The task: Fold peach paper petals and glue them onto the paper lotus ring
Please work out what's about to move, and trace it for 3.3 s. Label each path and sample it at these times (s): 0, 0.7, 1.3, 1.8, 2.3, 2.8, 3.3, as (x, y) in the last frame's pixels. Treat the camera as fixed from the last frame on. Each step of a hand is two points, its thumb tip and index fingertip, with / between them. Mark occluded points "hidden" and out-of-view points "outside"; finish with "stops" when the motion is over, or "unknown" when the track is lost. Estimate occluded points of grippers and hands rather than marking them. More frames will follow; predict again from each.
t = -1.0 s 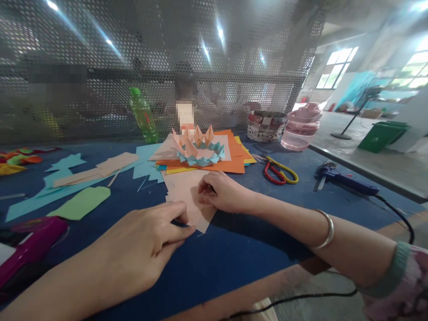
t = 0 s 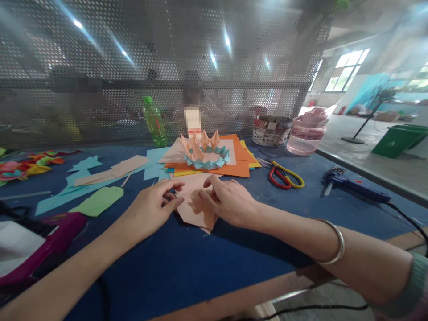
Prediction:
peach folded origami paper: (198, 208) (198, 206) (197, 196) (203, 204) (200, 210) (198, 210) (196, 211)
left hand: (185, 196)/(185, 186) (181, 192)/(183, 185) (180, 189)/(185, 181) (189, 200)/(195, 200) (186, 209)/(187, 217) (185, 228)/(196, 230) (183, 232)/(193, 234)
right hand: (202, 192)/(207, 190) (200, 194)/(203, 181) (210, 178)/(209, 165) (207, 178)/(204, 173) (212, 212)/(199, 203) (203, 218)/(201, 219) (198, 213)/(201, 212)

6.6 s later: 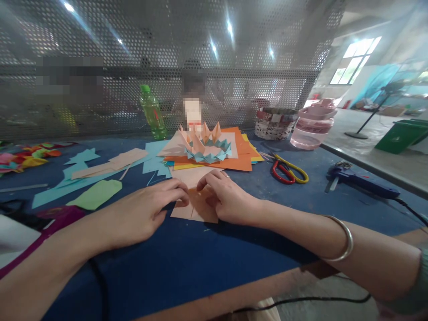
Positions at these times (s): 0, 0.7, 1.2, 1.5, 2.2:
left hand: (167, 207)/(188, 208) (186, 211)/(188, 223) (191, 206)/(188, 214) stops
right hand: (215, 201)/(201, 194) (213, 202)/(200, 203) (209, 205)/(198, 209) stops

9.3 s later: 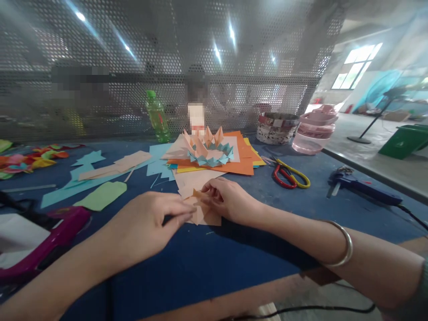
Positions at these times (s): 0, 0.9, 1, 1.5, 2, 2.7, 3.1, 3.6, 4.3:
left hand: (191, 215)/(196, 218) (198, 198)/(198, 207) (197, 202)/(196, 204) (189, 191)/(184, 193) (199, 214)/(198, 200) (194, 208)/(198, 216) (191, 209)/(200, 215) (187, 198)/(186, 205) (182, 211)/(199, 223)
right hand: (203, 199)/(204, 196) (201, 190)/(198, 194) (201, 190)/(198, 191) (202, 192)/(202, 180) (205, 187)/(203, 180) (209, 207)/(208, 209) (208, 208)/(207, 207) (220, 209)/(195, 205) (211, 206)/(208, 214)

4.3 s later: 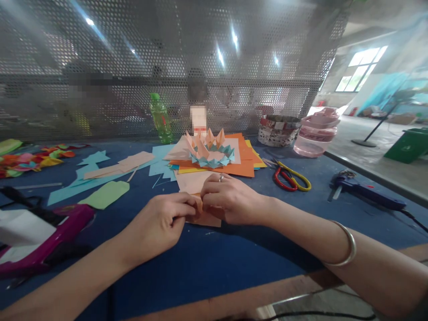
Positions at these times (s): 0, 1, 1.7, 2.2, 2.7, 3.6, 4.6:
left hand: (183, 211)/(200, 223) (184, 219)/(197, 235) (182, 217)/(198, 229) unknown
right hand: (211, 206)/(208, 214) (205, 203)/(208, 205) (206, 204)/(210, 205) (205, 204)/(210, 204) (205, 204)/(207, 193) (206, 199)/(210, 194) (211, 196)/(219, 200)

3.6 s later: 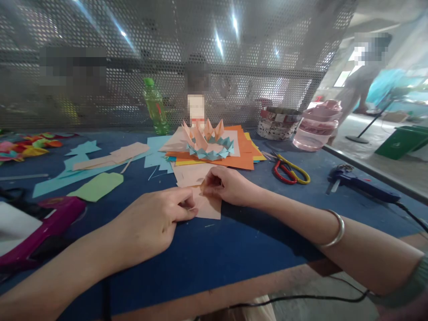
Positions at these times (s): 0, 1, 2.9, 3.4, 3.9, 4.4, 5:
right hand: (204, 192)/(208, 187) (210, 188)/(218, 192) (196, 206)/(207, 183) (210, 184)/(208, 182) (213, 186)/(210, 185) stops

